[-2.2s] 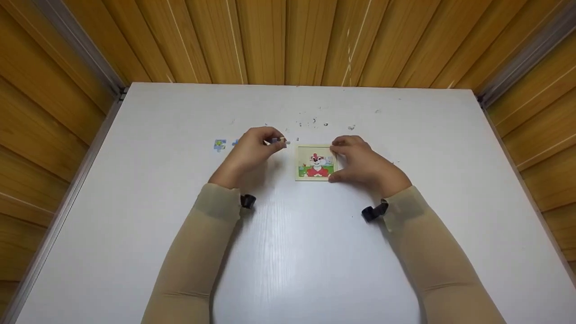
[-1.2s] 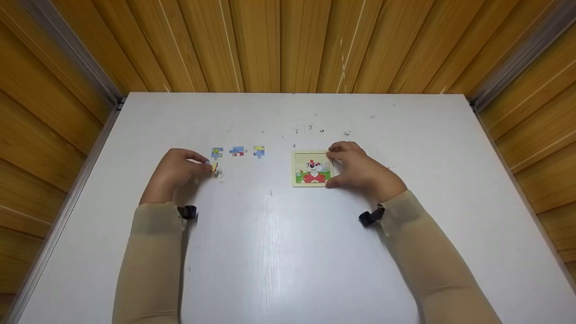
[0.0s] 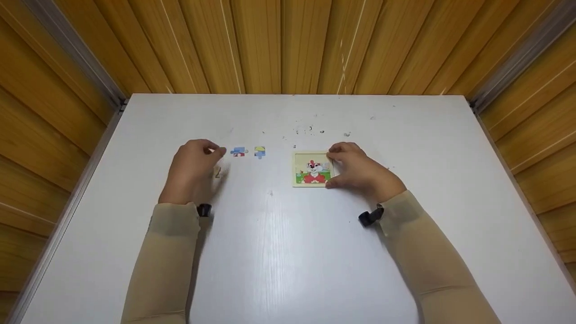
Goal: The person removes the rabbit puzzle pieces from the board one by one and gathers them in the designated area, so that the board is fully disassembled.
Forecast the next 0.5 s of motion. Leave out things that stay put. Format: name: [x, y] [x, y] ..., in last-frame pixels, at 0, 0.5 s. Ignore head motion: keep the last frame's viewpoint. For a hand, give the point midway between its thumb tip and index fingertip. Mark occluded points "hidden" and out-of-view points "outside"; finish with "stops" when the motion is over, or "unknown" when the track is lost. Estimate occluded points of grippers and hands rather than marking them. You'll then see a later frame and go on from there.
left hand: [228, 154] [284, 137]

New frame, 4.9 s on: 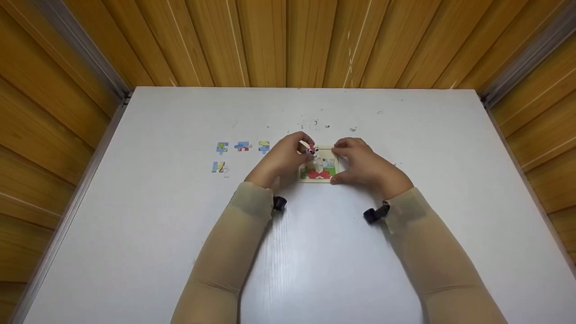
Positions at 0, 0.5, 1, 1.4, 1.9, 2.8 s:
rabbit face puzzle piece: [312, 152] [266, 144] [242, 150] [243, 162] [244, 165] hidden
left hand: [317, 155] [270, 148] [246, 153] [245, 163] [245, 168] [260, 151]

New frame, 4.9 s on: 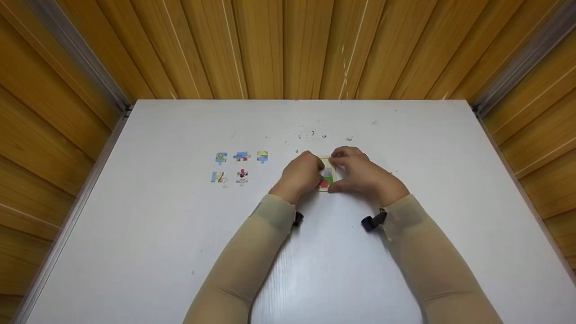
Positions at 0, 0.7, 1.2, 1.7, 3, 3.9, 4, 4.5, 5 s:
pale blue and white puzzle piece: [328, 172] [327, 171] [326, 171] [326, 171] [293, 156] [263, 176] [263, 176] hidden hidden
left hand: [326, 176] [328, 175] [327, 174] [327, 174] [297, 162] [263, 181] [262, 181] [281, 169] [317, 160]

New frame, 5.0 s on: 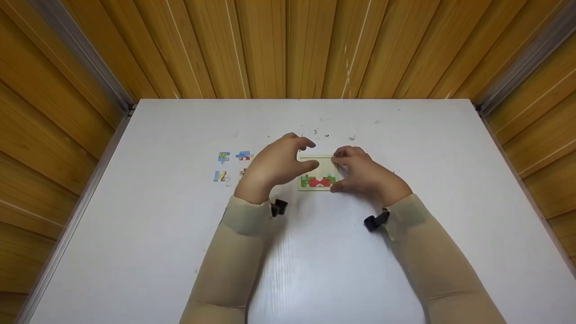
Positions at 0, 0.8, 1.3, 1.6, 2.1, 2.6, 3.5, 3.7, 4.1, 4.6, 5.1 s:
green corner puzzle piece: [305, 182] hidden hidden hidden hidden hidden [306, 176] [304, 172] [279, 169] [224, 176] [212, 189]
left hand: [320, 160] [314, 183] [315, 185] [314, 185] [315, 184] [316, 183] [312, 181] [309, 176] [285, 172] [232, 178] [216, 194]

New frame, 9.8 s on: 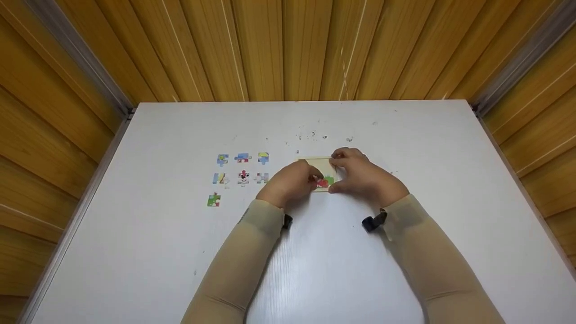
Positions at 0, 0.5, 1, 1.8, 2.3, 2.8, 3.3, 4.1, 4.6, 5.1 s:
red and white puzzle piece: [321, 184] [321, 184] [321, 184] [320, 184] [317, 181] [308, 173] [275, 171] [239, 197] stops
left hand: [324, 184] [324, 183] [325, 184] [326, 183] [319, 181] [311, 177] [279, 176] [240, 202] stops

